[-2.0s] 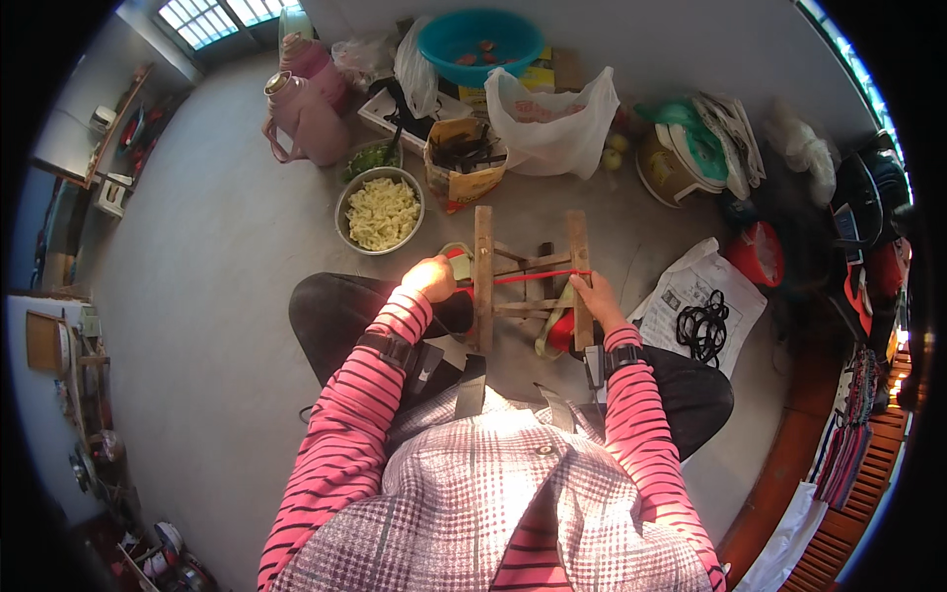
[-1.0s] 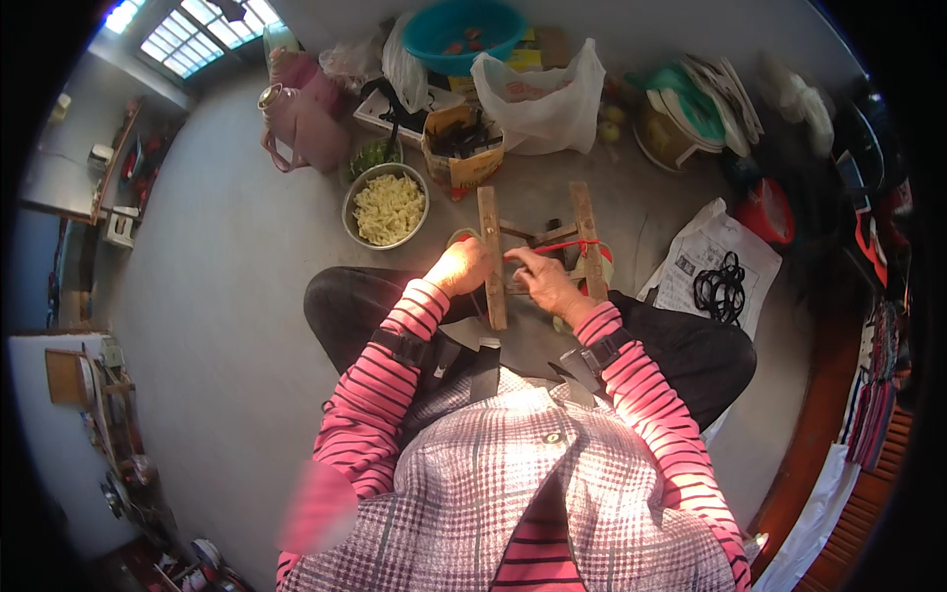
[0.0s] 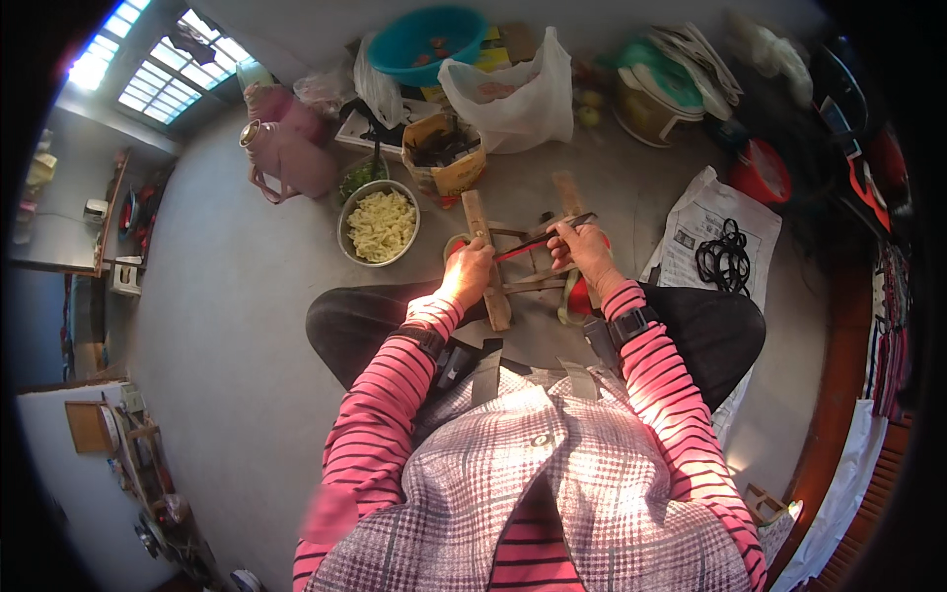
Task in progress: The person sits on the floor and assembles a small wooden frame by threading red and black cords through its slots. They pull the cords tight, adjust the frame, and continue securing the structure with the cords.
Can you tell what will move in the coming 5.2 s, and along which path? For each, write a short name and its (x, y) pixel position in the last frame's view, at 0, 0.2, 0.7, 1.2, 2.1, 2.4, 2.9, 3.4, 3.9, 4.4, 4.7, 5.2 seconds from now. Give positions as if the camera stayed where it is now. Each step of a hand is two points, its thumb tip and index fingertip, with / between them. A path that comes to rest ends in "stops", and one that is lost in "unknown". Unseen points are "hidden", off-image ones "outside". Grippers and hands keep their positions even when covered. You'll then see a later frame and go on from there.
red cord: (524, 247) (534, 244) (535, 244) (535, 244) (536, 245) (540, 243) (544, 246) (537, 245) (537, 245) (538, 249) (540, 246) (550, 242)
black strap: (555, 228) (551, 226) (533, 226) (533, 226) (533, 226) (533, 231) (529, 248) (524, 259) (507, 263) (501, 263) (497, 260) (484, 254)
right hand: (558, 223)/(549, 233) (588, 225)/(603, 224) (573, 266)/(597, 264) (574, 265)/(596, 266) (556, 275)/(550, 257) (542, 278)/(533, 236) (529, 279)/(527, 274) (530, 273)/(534, 268) (521, 287)/(519, 279) (506, 284)/(505, 280) (502, 285)/(499, 277) (487, 261)/(496, 258)

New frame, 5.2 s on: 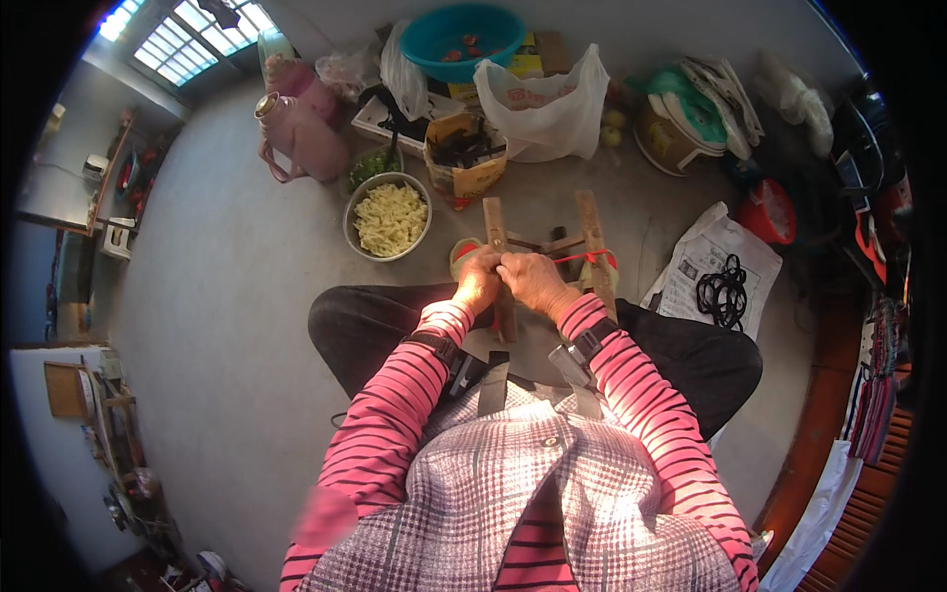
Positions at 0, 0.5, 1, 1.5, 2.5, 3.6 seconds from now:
red cord: (564, 259) (542, 264) (540, 265) (543, 264) (494, 279) (504, 273)
black strap: (499, 263) (515, 261) (508, 260) (496, 272) (490, 274) (453, 236)
left hand: (505, 269)/(508, 261) (500, 267)/(496, 263) (487, 274)/(486, 278) (482, 267)/(480, 269) (475, 275)/(472, 281) (473, 268)/(478, 269)
right hand: (500, 271)/(509, 268) (585, 266)/(608, 246) (586, 267)/(609, 246) (583, 265)/(608, 242) (489, 264)/(495, 261) (476, 249)/(486, 245)

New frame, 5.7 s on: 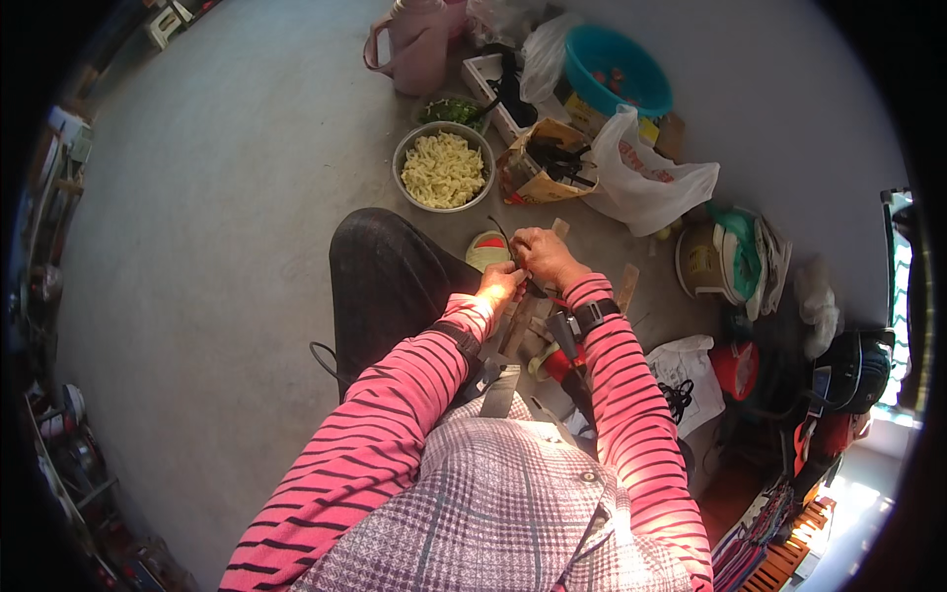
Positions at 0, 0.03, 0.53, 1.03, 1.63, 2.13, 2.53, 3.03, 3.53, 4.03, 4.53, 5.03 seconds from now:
red cord: (524, 275) (524, 276) (561, 302) (610, 323) (591, 314) (590, 313) (593, 314) hidden hidden hidden hidden hidden
black strap: (507, 243) (508, 243) (534, 241) (534, 248) (516, 253) (515, 253) (543, 281) (550, 276) (548, 278) (544, 290) (536, 293) (532, 292)
left hand: (526, 270)/(529, 275) (526, 270)/(529, 275) (526, 265)/(530, 270) (527, 267)/(523, 271) (525, 280)/(525, 272) (526, 282)/(525, 272) (525, 283)/(533, 270) (517, 282)/(523, 271) (522, 284)/(529, 271) (517, 285)/(524, 270) (514, 290)/(516, 279) (511, 291)/(510, 282)
right hand: (516, 255)/(519, 254) (517, 256)/(520, 254) (533, 263)/(538, 263) (530, 269)/(534, 279) (530, 289)/(530, 286) (532, 288)/(534, 280) (536, 282)/(536, 275) (537, 280)/(524, 276) stops

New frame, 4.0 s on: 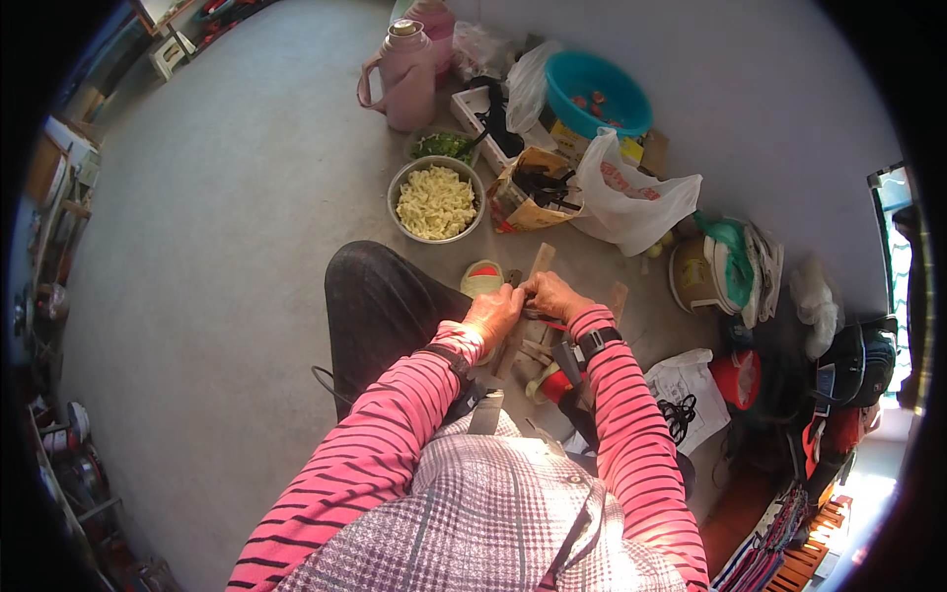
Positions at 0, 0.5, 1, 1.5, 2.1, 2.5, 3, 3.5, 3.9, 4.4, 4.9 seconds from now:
black strap: (536, 312) (528, 316) (524, 315) (524, 312) (523, 313) (523, 314) (517, 292) (493, 285) stops

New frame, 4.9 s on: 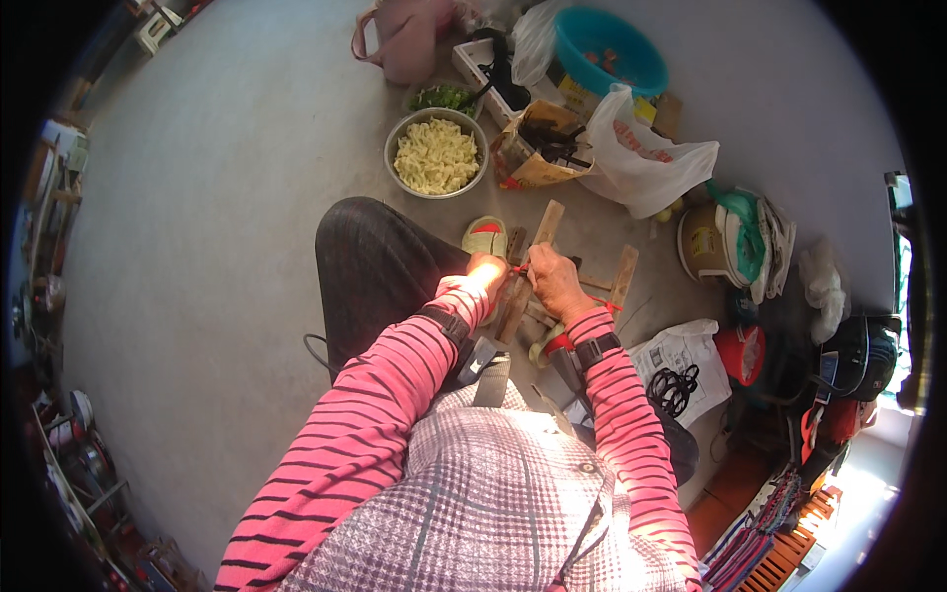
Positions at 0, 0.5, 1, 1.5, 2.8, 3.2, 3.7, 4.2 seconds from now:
red cord: (596, 300) (606, 305) (611, 306) (516, 265) hidden (518, 266) stops
black strap: (494, 249) (510, 259) (512, 256) (496, 235) (521, 269) (523, 266) (533, 265) (526, 262)
left hand: (508, 261)/(509, 269) (508, 271)/(507, 280) (516, 269)/(508, 280) (510, 251)/(511, 252) (523, 258)/(526, 258) stops
right hand: (530, 267)/(534, 260) (528, 259)/(531, 255) (526, 258)/(525, 250) (525, 256)/(531, 252) (526, 261)/(521, 248) (534, 262)/(531, 252) (551, 267)/(552, 254) (538, 253)/(532, 232)

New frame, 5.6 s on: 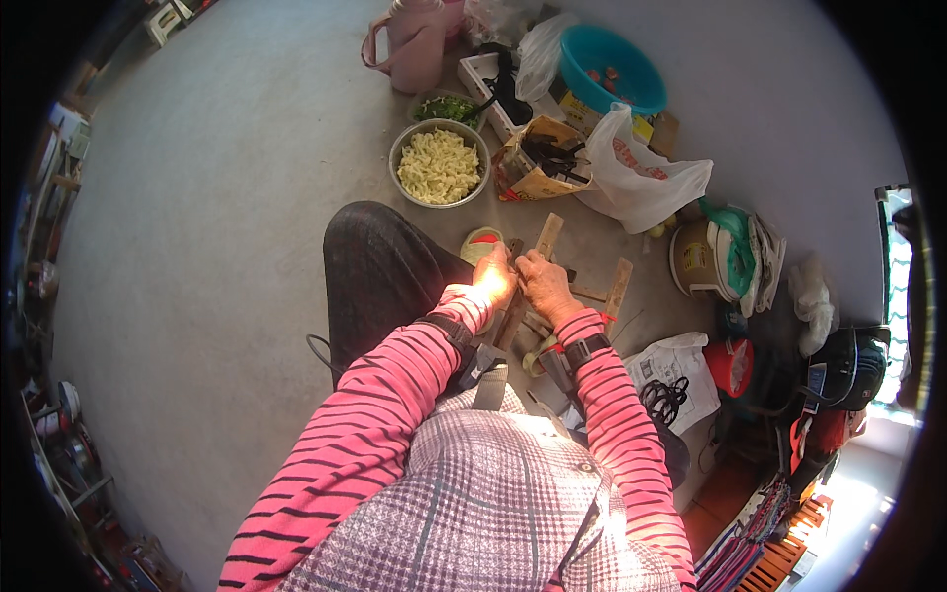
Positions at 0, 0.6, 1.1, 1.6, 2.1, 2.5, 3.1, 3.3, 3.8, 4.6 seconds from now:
red cord: (604, 317) (605, 317) (522, 275) hidden hidden hidden hidden hidden hidden (603, 317)
left hand: (513, 274)/(507, 258) (508, 273)/(510, 259) (510, 276)/(504, 268) (510, 281)/(510, 278) stops

